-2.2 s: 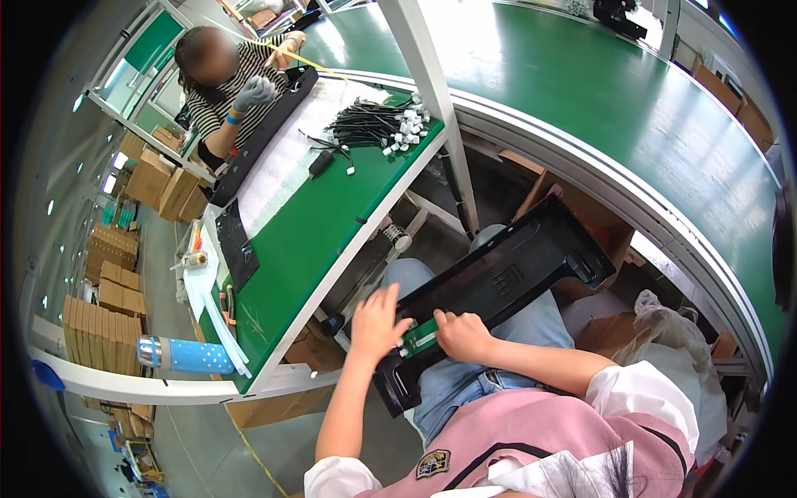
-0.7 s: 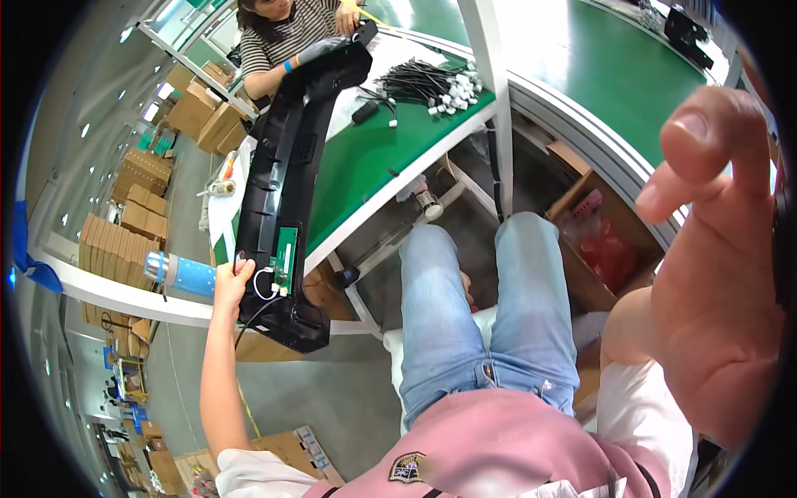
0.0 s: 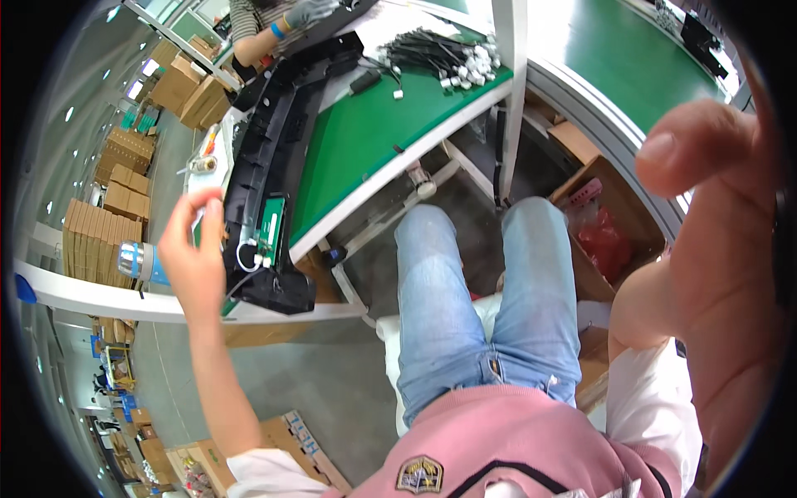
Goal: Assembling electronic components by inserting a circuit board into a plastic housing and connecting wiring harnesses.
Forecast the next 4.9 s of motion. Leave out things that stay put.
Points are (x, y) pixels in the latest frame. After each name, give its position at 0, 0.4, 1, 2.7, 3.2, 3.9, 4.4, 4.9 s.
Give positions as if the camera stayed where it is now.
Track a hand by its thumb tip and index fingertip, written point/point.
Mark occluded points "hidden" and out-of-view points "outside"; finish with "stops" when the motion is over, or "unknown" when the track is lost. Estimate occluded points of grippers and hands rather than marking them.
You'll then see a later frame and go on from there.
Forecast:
left hand: (214, 203)/(216, 194) (231, 392)/(325, 349) (255, 442)/(314, 375) outside outside outside (490, 310)/(494, 303) (489, 306)/(494, 296)
right hand: (608, 482)/outside (628, 480)/outside unknown

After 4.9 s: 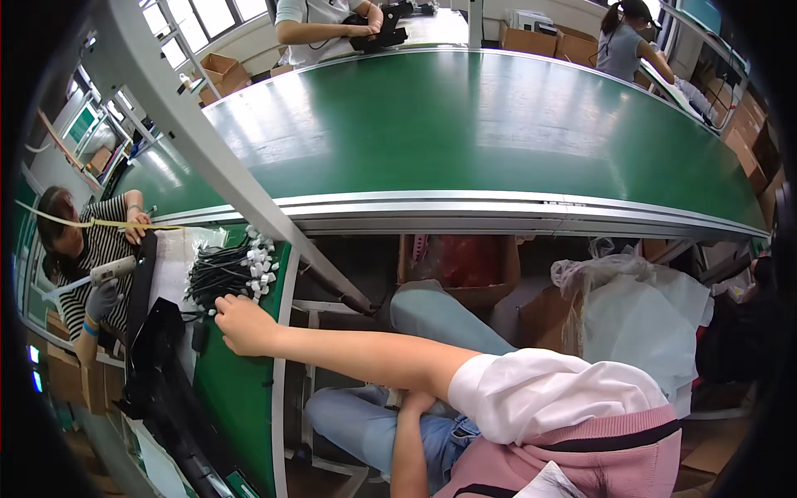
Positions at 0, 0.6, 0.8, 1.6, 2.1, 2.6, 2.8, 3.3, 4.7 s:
left hand: (440, 386)/(436, 376) (437, 396)/(434, 388) (441, 388)/(435, 376) (442, 380)/(438, 379) (443, 380)/(437, 378) (442, 376)/(435, 373) (446, 370)/(439, 365) (439, 353)/(435, 349) (442, 364)/(435, 363)
right hand: (229, 337)/(230, 328) (225, 345)/(227, 338) (232, 340)/(233, 332) (232, 322)/(240, 315) (231, 320)/(237, 317) (226, 321)/(220, 311) (195, 307)/(185, 293) (185, 275)/(188, 255) (189, 295)/(197, 286)

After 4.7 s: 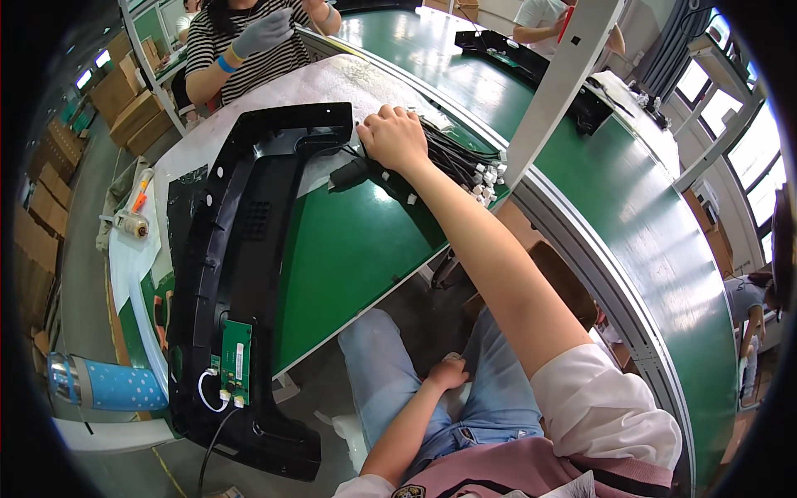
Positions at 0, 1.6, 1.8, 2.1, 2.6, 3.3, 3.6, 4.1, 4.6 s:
long black tape strip with yellow backing: hidden hidden hidden hidden hidden (358, 14) (368, 42) (400, 53) (468, 79)
left hand: (468, 373)/(461, 368) (467, 375)/(460, 368) (467, 375)/(460, 368) (467, 375)/(459, 368) (467, 375)/(461, 365) (477, 373)/(471, 368) (481, 368)/(477, 364) (481, 363)/(477, 356) (503, 260)/(476, 225)

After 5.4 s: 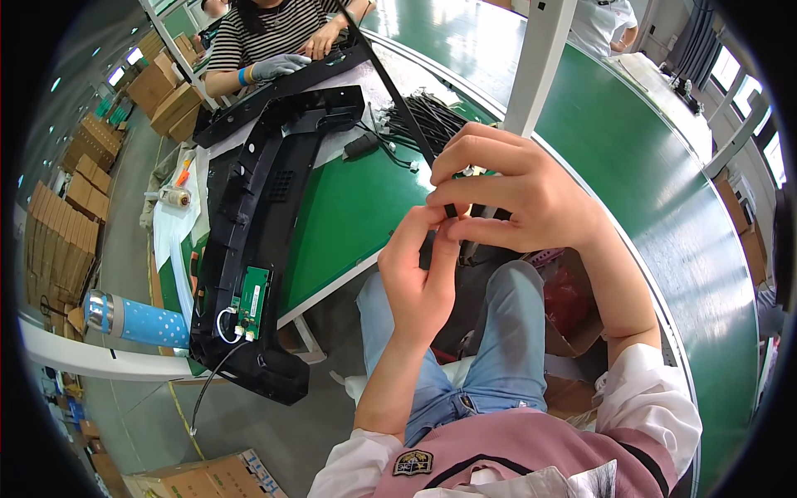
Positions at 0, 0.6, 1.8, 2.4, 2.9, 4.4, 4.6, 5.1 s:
long black tape strip with yellow backing: (398, 102) (404, 103) (404, 113) (483, 102) (343, 57) hidden hidden hidden
short piece of black tape: hidden hidden hidden (427, 247) (419, 234) (461, 269) (474, 279) (533, 284)
left hand: (455, 225)/(457, 216) (453, 234)/(455, 215) (435, 183)/(463, 180) (412, 224)/(439, 218) (358, 251)/(408, 198) (476, 285)/(435, 235) (492, 298)/(465, 244) (540, 305)/(528, 251)
right hand: (458, 228)/(444, 199) (465, 223)/(457, 208) (473, 244)/(473, 233) (433, 185)/(462, 167) (453, 241)/(442, 227) (512, 290)/(506, 265) (539, 286)/(540, 267) (559, 326)/(558, 317)

